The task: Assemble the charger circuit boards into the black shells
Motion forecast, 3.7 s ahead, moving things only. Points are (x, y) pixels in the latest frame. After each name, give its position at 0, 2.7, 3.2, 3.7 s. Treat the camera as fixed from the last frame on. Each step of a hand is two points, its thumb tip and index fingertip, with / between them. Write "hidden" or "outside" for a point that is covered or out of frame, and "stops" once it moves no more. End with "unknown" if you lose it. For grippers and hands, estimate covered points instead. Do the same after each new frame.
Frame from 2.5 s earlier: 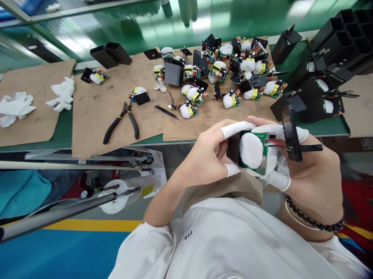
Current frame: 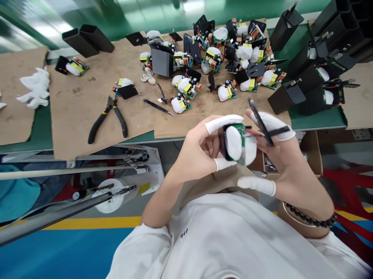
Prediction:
green circuit board with white paste and black plug cap: (238, 143) hidden (246, 150) (247, 150)
left hand: (246, 162)/(240, 121) (239, 158)/(251, 122) (238, 158)/(249, 124) (241, 159)/(253, 129)

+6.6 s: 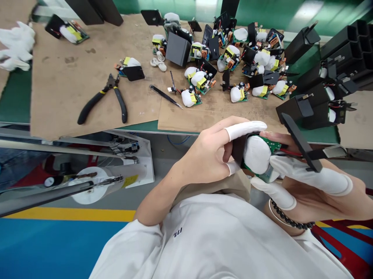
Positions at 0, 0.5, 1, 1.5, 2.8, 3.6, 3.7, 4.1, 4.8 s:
black charger shell: (239, 150) (240, 149) (240, 148) (231, 121) (233, 121) (235, 133) (235, 131) (232, 127) (213, 141)
green circuit board with white paste and black plug cap: hidden hidden hidden (239, 118) hidden hidden hidden hidden (221, 142)
left hand: (252, 162)/(268, 128) (259, 170)/(266, 131) (252, 162)/(268, 130) (236, 133)/(233, 106) (208, 131)/(207, 115) (231, 150)/(231, 124) (231, 149)/(235, 127) (230, 148)/(242, 121) (210, 117)/(217, 111)

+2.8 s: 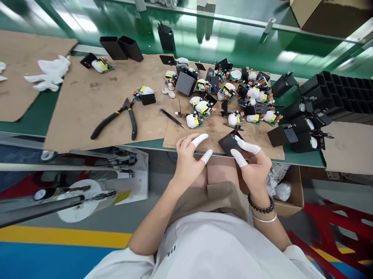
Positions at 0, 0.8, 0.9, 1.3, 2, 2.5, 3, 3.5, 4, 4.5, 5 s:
black charger shell: (230, 143) (227, 149) (228, 148) (226, 146) (210, 156) (217, 154) (224, 144) (221, 142) (218, 145) (215, 135) (220, 135)
left hand: (208, 150)/(207, 136) (228, 170)/(228, 148) (228, 169)/(231, 152) (227, 168)/(237, 146) (211, 141)/(217, 136) (207, 138)/(215, 133) (211, 147)/(218, 145) (210, 147)/(215, 138) (217, 149)/(205, 134) (201, 137)/(214, 130) (204, 136)/(218, 129)
right hand: (232, 151)/(237, 144) (264, 160)/(242, 153) (264, 160)/(242, 153) (261, 167)/(245, 155) (215, 187)/(225, 163) (215, 184)/(232, 163) (230, 153)/(234, 135) (225, 162)/(239, 132) (219, 170)/(240, 141) (228, 170)/(254, 149) (237, 153)/(247, 141)

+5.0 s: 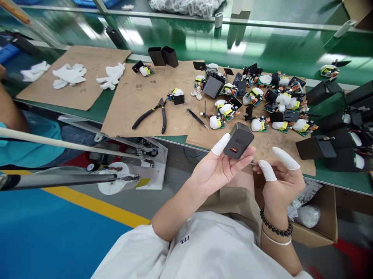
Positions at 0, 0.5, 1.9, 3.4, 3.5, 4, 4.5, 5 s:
black charger shell: (238, 141) (246, 139) (166, 18) stops
black charger shell: (156, 57) (156, 57) (156, 57) (156, 57) (156, 57) (161, 64) (167, 71) (201, 126)
green circuit board with white paste and black plug cap: (329, 71) (329, 71) (291, 65) (248, 139) (248, 139) (248, 139) (255, 146) (271, 147)
left hand: (226, 137)/(241, 132) (238, 132)/(252, 146) (295, 63)/(284, 57) (150, 51)/(151, 62) (154, 48)/(152, 56) (186, 64)/(172, 54) (173, 80)/(168, 68) (202, 128)/(202, 111)
right hand: (259, 159)/(272, 149) (269, 153)/(270, 153) (265, 144)/(258, 140) (255, 146)/(267, 149) (251, 145)/(269, 145) (239, 137)/(265, 123) (255, 153)/(261, 135) (278, 147)/(270, 131)

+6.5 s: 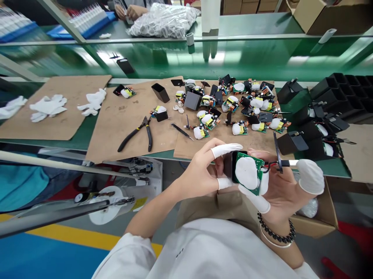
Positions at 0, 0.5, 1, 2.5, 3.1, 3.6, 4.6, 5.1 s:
black charger shell: (231, 166) (231, 169) (230, 168) (225, 163) (234, 156) (231, 172) (250, 152) (245, 154)
green circuit board with white paste and black plug cap: (248, 172) hidden hidden (235, 165) (237, 156) (234, 166) (259, 150) hidden
left hand: (243, 183)/(243, 150) (242, 188)/(245, 153) (242, 185)/(246, 152) (234, 180)/(236, 151) (242, 172)/(235, 143) (231, 191)/(239, 159) (216, 163)/(208, 141) (228, 160)/(226, 140)

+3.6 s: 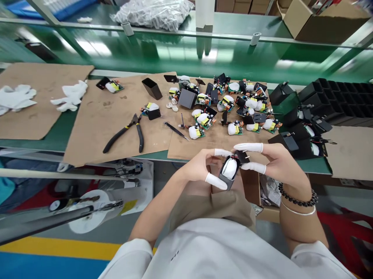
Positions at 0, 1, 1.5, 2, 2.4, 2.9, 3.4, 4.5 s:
black charger shell: (228, 173) (247, 153) (240, 154) (239, 155) stops
green circuit board with white paste and black plug cap: (231, 167) (255, 151) hidden hidden hidden hidden hidden (244, 153)
left hand: (229, 192)/(236, 159) (212, 163)/(204, 141) (225, 161)/(222, 141) (239, 155)/(242, 147) (240, 153)/(240, 147) (246, 166)/(238, 156) (246, 166)/(237, 159) (247, 164)/(235, 162)
right hand: (242, 164)/(235, 147) (241, 159)/(247, 146) (238, 160)/(238, 150) (238, 162)/(244, 144) (237, 162)/(242, 147) (249, 162)/(245, 148) (248, 164)/(245, 148) (255, 150)/(254, 156)

